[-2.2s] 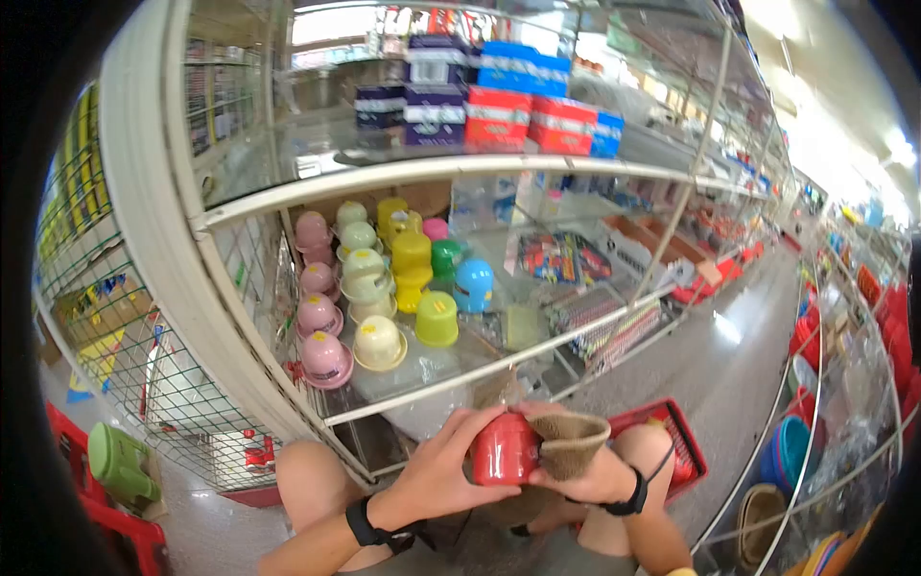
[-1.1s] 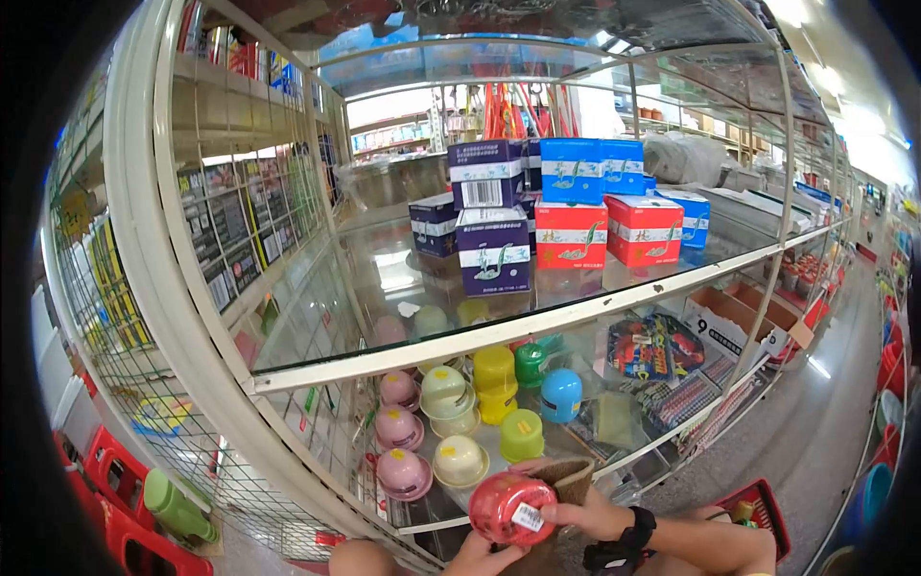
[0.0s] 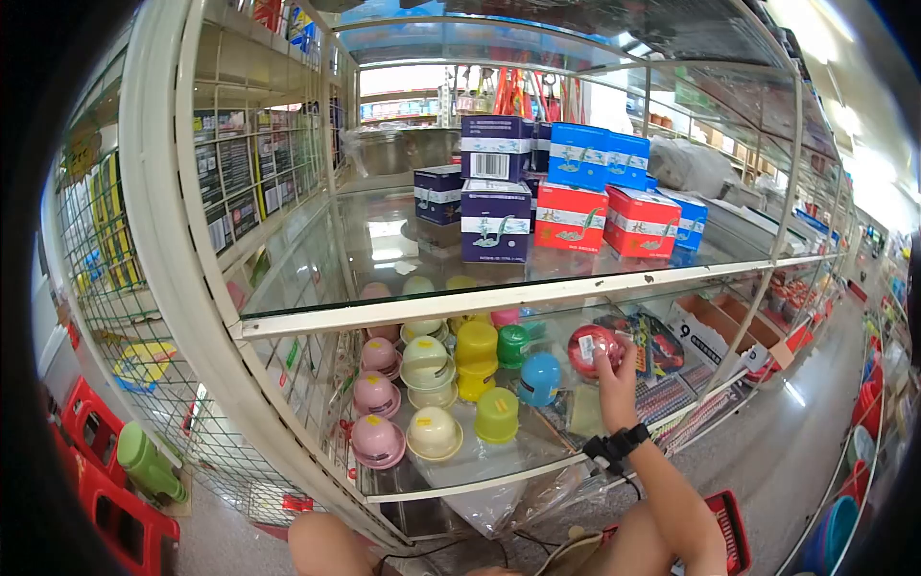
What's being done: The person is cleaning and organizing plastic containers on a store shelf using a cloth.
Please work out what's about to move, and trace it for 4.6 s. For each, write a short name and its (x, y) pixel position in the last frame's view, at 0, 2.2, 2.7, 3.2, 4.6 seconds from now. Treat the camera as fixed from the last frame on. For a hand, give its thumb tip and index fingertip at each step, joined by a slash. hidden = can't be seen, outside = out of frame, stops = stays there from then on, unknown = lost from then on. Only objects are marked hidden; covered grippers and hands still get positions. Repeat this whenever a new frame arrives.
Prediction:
red plastic container: (594, 350) hidden hidden (542, 317) (542, 317)
brown cloth: (573, 554) hidden hidden hidden outside

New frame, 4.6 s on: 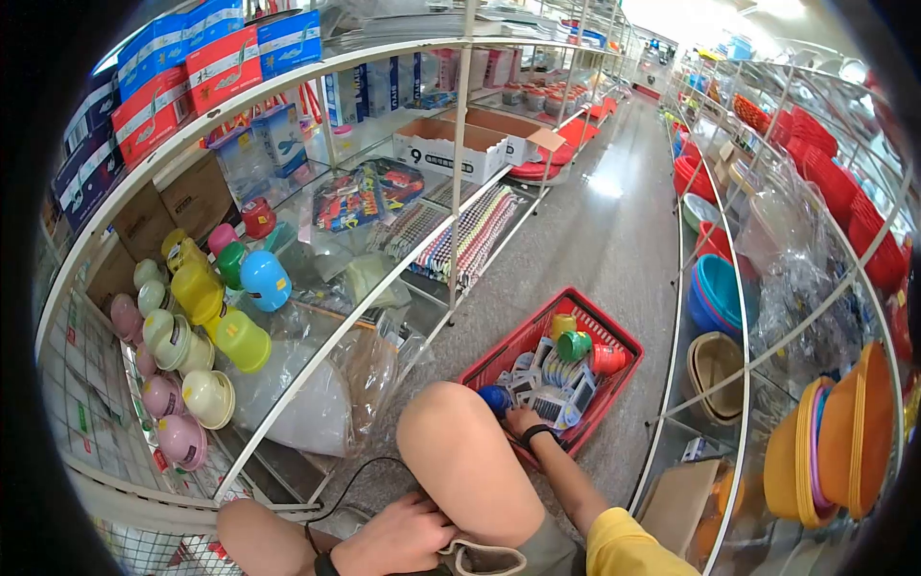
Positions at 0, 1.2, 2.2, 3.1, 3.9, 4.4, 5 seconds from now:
brown cloth: (482, 557) (447, 561) outside (372, 529) (316, 483) (206, 400) (220, 401)
dark blue plastic container: (494, 399) (494, 399) (521, 426) (540, 346) (125, 405) (103, 449) (116, 497)
left hand: (431, 547)/(454, 526) (414, 551)/(417, 534) (388, 572)/(388, 557) (349, 543)/(350, 515) (266, 445)/(270, 422) (203, 413)/(240, 391) (251, 472)/(240, 413)
right hand: (506, 418)/(509, 414) (495, 434)/(490, 407) (491, 438)/(499, 403) (527, 329)/(527, 302) (233, 427)/(198, 344) (270, 458)/(200, 414) (241, 402)/(245, 374)

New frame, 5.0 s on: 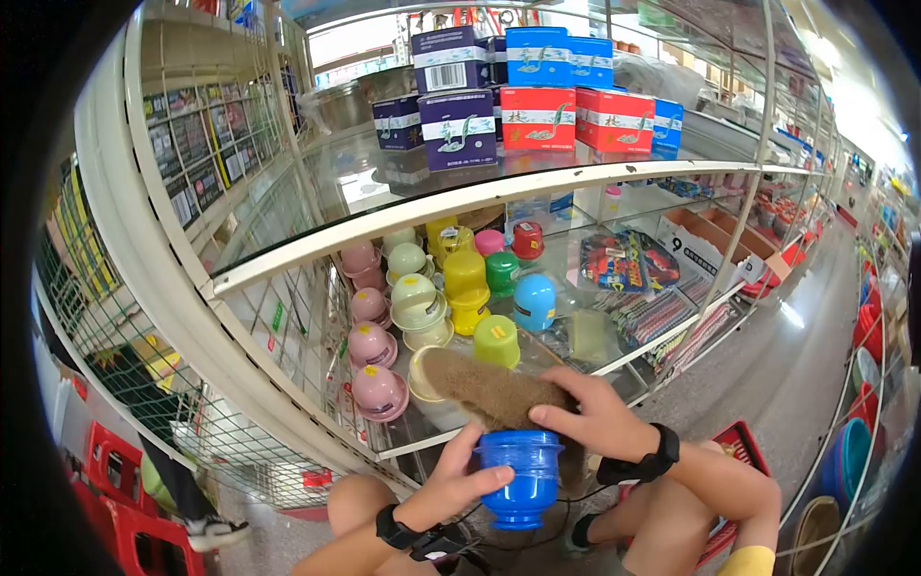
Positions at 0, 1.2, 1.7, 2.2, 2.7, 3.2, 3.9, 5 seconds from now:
brown cloth: (501, 395) (506, 420) (558, 399) (485, 487) (513, 439) (546, 414) (544, 466) (549, 437)
dark blue plastic container: (518, 477) (528, 478) (520, 482) (500, 443) (453, 441) (499, 432) (498, 420) (495, 440)
left hand: (510, 466)/(506, 411) (540, 508)/(515, 425) (527, 495)/(502, 446) (485, 438)/(499, 432) (429, 418)/(456, 409) (463, 444)/(466, 396) (499, 467)/(451, 387) (519, 493)/(437, 401)
right hand: (535, 407)/(533, 382) (543, 425)/(559, 379) (559, 422)/(570, 377) (544, 505)/(518, 474) (543, 484)/(533, 447) (547, 465)/(555, 411) (532, 502)/(548, 471) (538, 499)/(561, 440)

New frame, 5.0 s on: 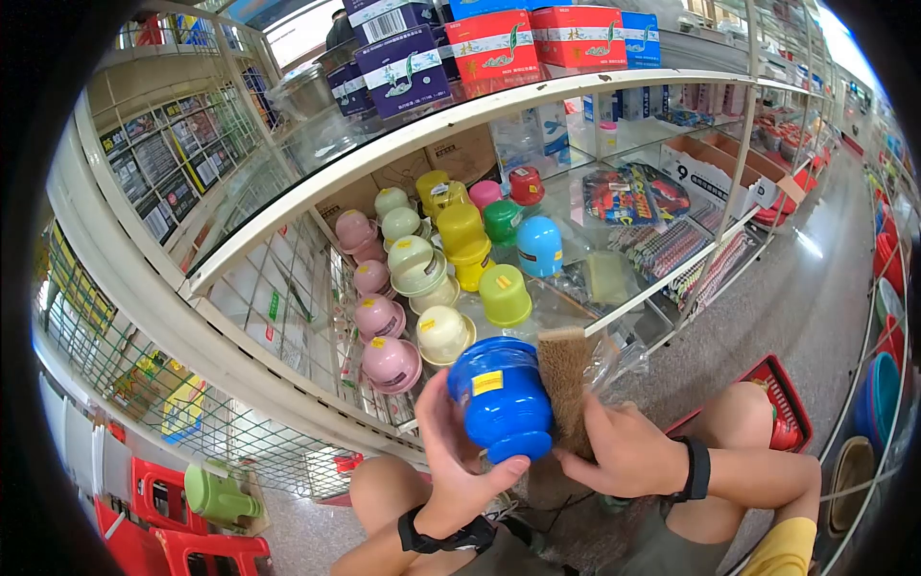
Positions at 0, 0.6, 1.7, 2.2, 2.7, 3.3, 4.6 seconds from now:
brown cloth: (564, 389) (568, 409) (576, 370) (525, 442) (476, 401) (500, 422) (488, 448)
dark blue plastic container: (502, 399) (513, 417) (586, 482) (556, 497) (520, 464) (560, 284) (541, 283)
left hand: (532, 456)/(437, 364) (535, 471)/(470, 362) (584, 509)/(594, 435) (558, 490)/(557, 426) (503, 426)/(536, 417) (504, 428)/(533, 429) (489, 470)/(509, 460)
right hand: (559, 460)/(578, 391) (581, 436)/(571, 360) (587, 408)/(573, 370) (562, 468)/(535, 415) (536, 489)/(498, 427) (561, 301)/(573, 239) (540, 271)/(541, 249)

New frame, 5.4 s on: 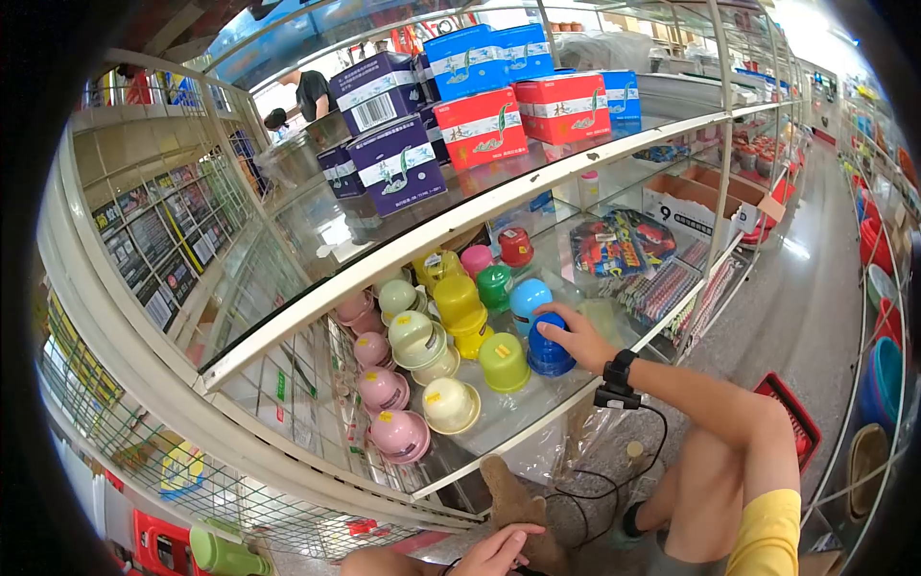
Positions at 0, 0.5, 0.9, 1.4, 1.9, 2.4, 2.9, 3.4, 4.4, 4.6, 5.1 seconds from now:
brown cloth: (515, 504) (533, 508) (544, 506) (551, 510) (554, 508) (567, 503) (568, 514) stops
dark blue plastic container: (550, 346) (550, 343) (551, 344) (553, 351) (573, 288) (570, 274) stops
light blue domed container: (531, 300) (531, 300) (531, 300) (531, 300) (531, 300) (525, 303) (548, 332) (550, 329) (550, 327) (557, 326) (563, 309)
translucent blue container lid: (535, 333) (535, 333) (535, 333) (535, 333) (535, 333) (542, 344) (548, 355) stops
left hand: (523, 533)/(539, 528) (544, 544)/(553, 536) (564, 549)/(569, 538) (577, 558)/(582, 540) (578, 555)/(583, 540) (587, 552)/(590, 545) (584, 564)/(588, 556) stops
right hand: (541, 323)/(535, 312) (541, 322)/(537, 317) (541, 325)/(541, 314) (545, 354)/(542, 315) (561, 287)/(566, 262) (518, 325)/(513, 286) (549, 346)/(533, 310) (549, 350)/(535, 310) (550, 349)/(535, 312) (553, 339)/(544, 301) (555, 316)/(561, 273)

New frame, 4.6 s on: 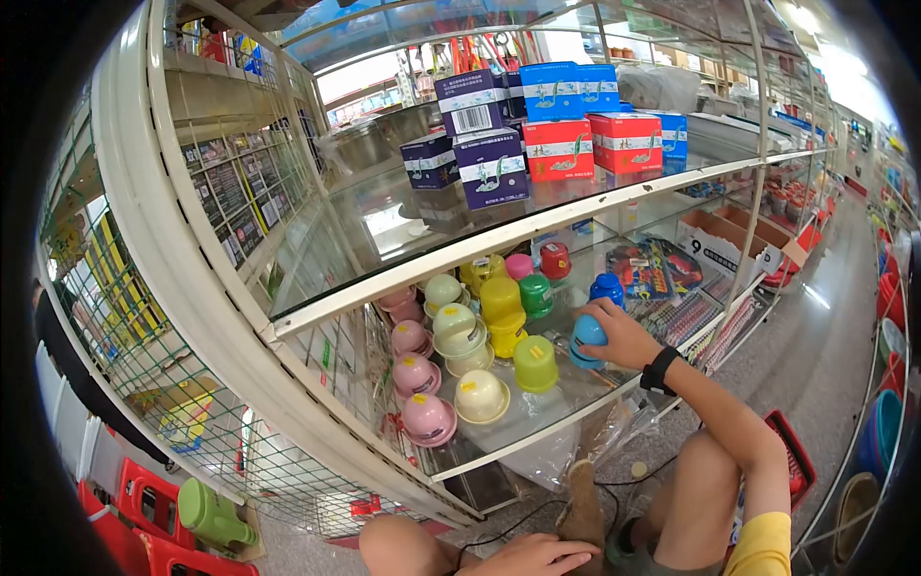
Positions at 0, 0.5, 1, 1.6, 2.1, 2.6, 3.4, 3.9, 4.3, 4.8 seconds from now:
brown cloth: (581, 510) (585, 511) (583, 509) (587, 514) (604, 512) (616, 512) (630, 481) (668, 475) (680, 461) (665, 442)
left hand: (589, 558)/(593, 553) (593, 557)/(597, 551) (592, 559)/(596, 552) (593, 562)/(598, 557) (609, 567)/(615, 561) (622, 570)/(630, 562) (641, 528)/(645, 521) (671, 526)/(674, 520) (684, 512)/(686, 508) (679, 485)/(683, 472)
right hand: (585, 347)/(581, 311) (589, 325)/(600, 288) (588, 332)/(595, 295) (588, 333)/(593, 300) (589, 330)/(594, 300) (593, 346)/(587, 315) (597, 336)/(598, 302) (577, 350)/(579, 317) (591, 334)/(597, 305) (584, 340)/(588, 308)

